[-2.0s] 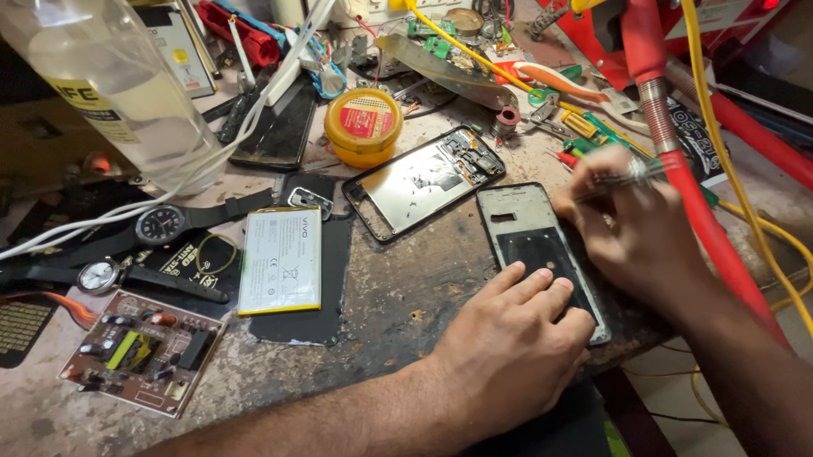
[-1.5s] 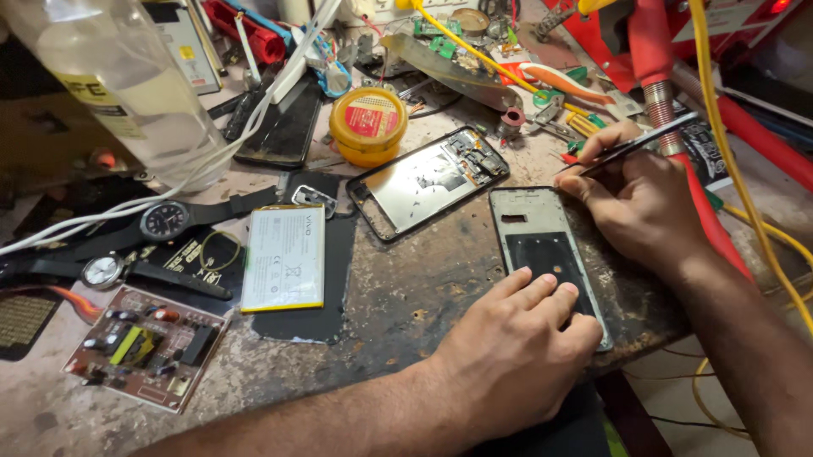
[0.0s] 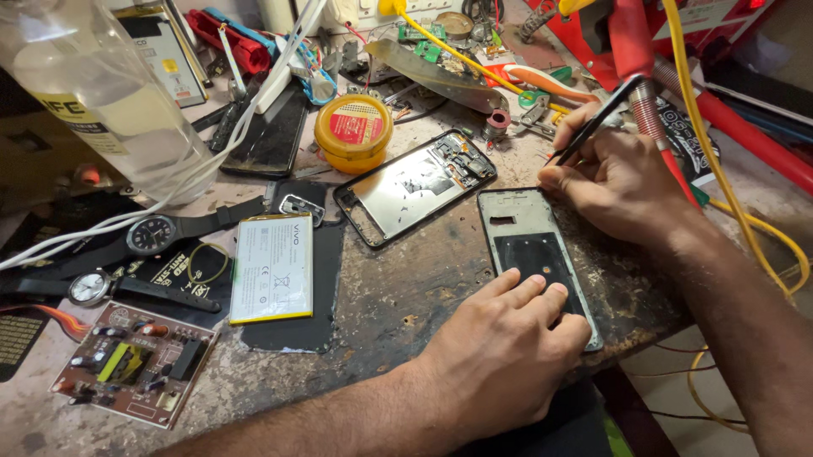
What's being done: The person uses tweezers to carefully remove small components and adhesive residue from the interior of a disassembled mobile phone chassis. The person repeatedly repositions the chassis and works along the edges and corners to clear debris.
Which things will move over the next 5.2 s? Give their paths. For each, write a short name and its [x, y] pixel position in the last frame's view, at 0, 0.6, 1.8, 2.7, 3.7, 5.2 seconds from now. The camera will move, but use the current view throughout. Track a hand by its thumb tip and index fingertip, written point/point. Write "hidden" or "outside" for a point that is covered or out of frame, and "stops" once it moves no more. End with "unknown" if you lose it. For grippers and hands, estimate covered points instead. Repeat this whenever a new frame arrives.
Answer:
grey phone chassis with black panel: [537, 268] [538, 269] [540, 269] [541, 268] [545, 265] [561, 267]
long metal tweezers: [592, 124] [601, 123] [598, 126] [599, 132] [596, 126] [728, 430]
left hand: [557, 361]/[555, 337] [568, 366]/[550, 341] [573, 368]/[557, 341] [575, 357]/[560, 334] [576, 362]/[562, 336] [609, 408]/[583, 407]
right hand: [547, 173]/[564, 150] [550, 171]/[566, 154] [558, 183]/[570, 159] [551, 188]/[562, 163] [553, 182]/[566, 154] [679, 434]/[710, 411]

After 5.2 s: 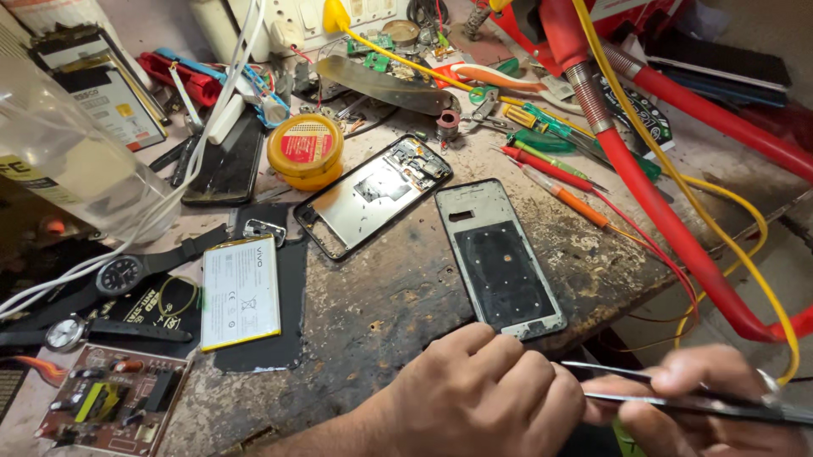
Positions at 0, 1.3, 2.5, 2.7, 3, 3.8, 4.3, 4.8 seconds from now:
grey phone chassis with black panel: [499, 259] [494, 257] [493, 259] [486, 252] stops
long metal tweezers: [686, 396] [679, 325] [693, 319] [693, 299] [680, 300] [667, 298] [664, 287] [665, 290]
left hand: [554, 390]/[528, 392] [526, 350]/[523, 328] [520, 349]/[517, 327] [518, 340]/[511, 318] [519, 338]/[510, 320] [515, 337]/[506, 327] stops
right hand: [642, 406]/[668, 380] [593, 334]/[626, 303] [609, 296]/[622, 279] [627, 297]/[634, 282] [609, 317]/[638, 282] [584, 306]/[614, 278] stops

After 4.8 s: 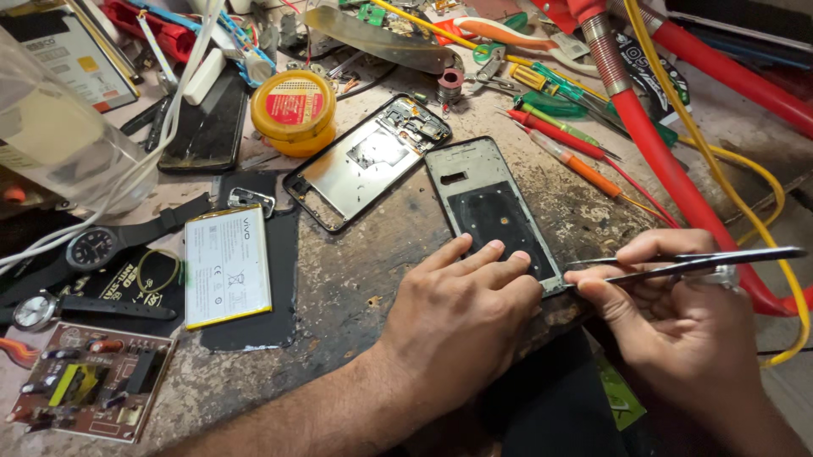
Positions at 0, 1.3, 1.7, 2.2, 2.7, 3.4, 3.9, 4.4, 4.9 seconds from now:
long metal tweezers: [686, 263] [699, 256] [687, 243] [647, 208] [641, 210] [561, 109] [541, 93] [551, 68] [552, 58]
left hand: [525, 313]/[513, 303] [523, 313]/[517, 304] [523, 317]/[515, 309] [522, 316]/[512, 311] [520, 314]/[518, 305] [512, 315]/[510, 308] stops
right hand: [594, 279]/[628, 249] [611, 282]/[649, 249] [600, 276]/[635, 244] [576, 248]/[600, 220] [571, 241]/[588, 212] [524, 165]/[534, 135] [517, 137]/[516, 115] [499, 120]/[515, 90] [495, 125]/[517, 89]

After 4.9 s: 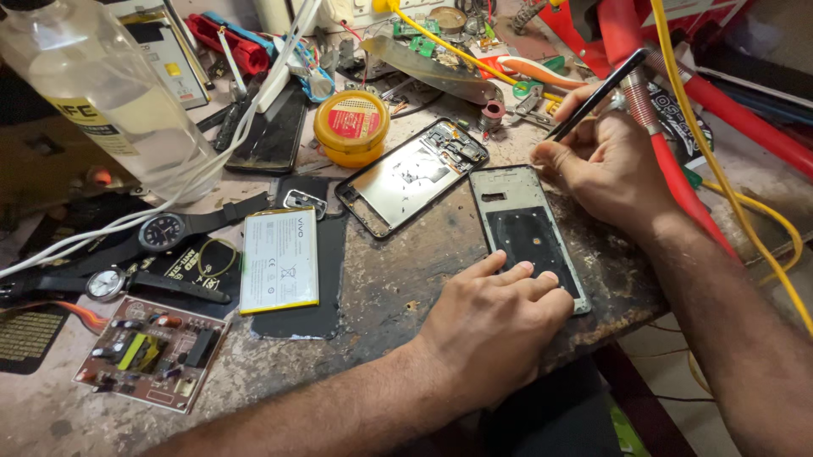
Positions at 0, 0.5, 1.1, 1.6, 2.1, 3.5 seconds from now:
grey phone chassis with black panel: [528, 241] [529, 240] [528, 241] [528, 240] [527, 238] [563, 283]
long metal tweezers: [594, 100] [578, 102] [583, 97] [572, 93] [701, 145] [691, 332]
left hand: [539, 331]/[540, 317] [539, 334]/[540, 316] [541, 332]/[537, 316] [543, 330]/[538, 318] [558, 329]/[541, 311] [580, 376]/[618, 248]
right hand: [536, 154]/[559, 125] [542, 151]/[550, 125] [543, 149]/[554, 119] [541, 147]/[551, 121] [629, 194]/[648, 159] [623, 371]/[681, 301]

